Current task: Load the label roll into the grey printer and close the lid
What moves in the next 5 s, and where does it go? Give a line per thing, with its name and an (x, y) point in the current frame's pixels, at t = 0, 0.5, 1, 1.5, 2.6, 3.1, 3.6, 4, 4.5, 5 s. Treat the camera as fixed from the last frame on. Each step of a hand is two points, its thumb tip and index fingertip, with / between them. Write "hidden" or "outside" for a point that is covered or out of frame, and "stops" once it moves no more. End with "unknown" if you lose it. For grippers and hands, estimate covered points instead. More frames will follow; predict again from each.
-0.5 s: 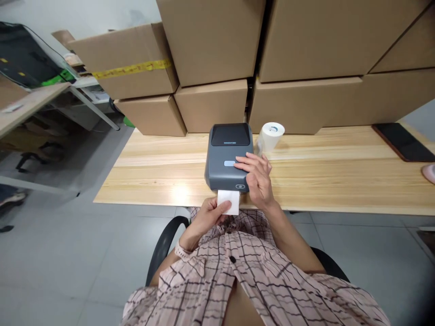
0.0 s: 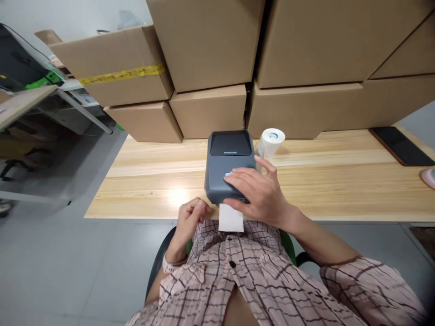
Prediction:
grey label printer lid: (230, 165) (233, 128) (231, 97) (231, 97) (231, 97) (231, 97) (231, 97) (231, 97) (231, 97) (232, 101)
small narrow white label roll: hidden (228, 170) (230, 166) (229, 169) (282, 160) stops
large wide white label roll: (270, 144) (270, 144) (270, 144) (270, 144) (267, 142) (229, 155) (230, 159) stops
left hand: (205, 202)/(209, 216) (209, 159)/(205, 146) (220, 165)/(212, 145) (214, 167)/(213, 145) (215, 166)/(214, 146) (214, 167)/(211, 146) (215, 166)/(212, 146) (217, 164)/(211, 146) (217, 163)/(211, 147) (197, 166)/(197, 158)
right hand: (227, 201)/(226, 181) (258, 149)/(254, 100) (232, 151)/(229, 153) (229, 173)/(216, 171) (267, 145)/(263, 133) (225, 169)/(221, 152) (228, 187)/(219, 174) (227, 216)/(221, 190) (235, 240)/(216, 190) (279, 59)/(242, 73)

